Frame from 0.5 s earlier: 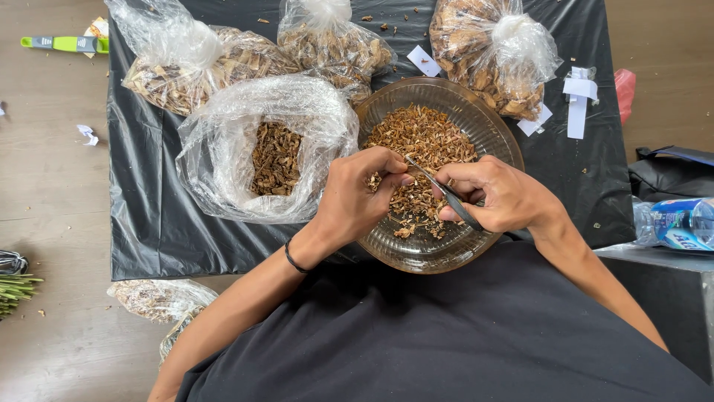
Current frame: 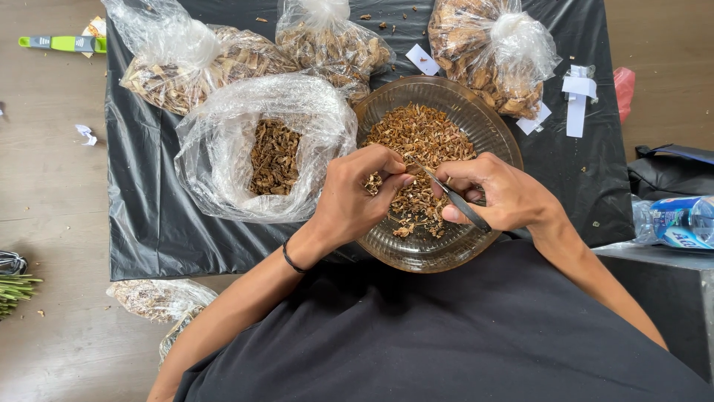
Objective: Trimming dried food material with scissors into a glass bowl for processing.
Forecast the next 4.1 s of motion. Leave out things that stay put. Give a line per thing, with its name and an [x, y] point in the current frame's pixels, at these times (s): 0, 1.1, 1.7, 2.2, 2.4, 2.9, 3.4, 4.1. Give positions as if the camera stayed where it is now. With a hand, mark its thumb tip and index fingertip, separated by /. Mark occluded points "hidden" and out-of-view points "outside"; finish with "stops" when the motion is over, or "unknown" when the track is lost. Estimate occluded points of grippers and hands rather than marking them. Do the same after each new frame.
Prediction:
left hand: [404, 172]/[403, 176] [407, 176]/[409, 178] [405, 175]/[409, 178] [404, 179]/[410, 184] [403, 181]/[406, 187] [406, 178]/[403, 185] [410, 181]/[405, 191] [417, 180]/[398, 190]

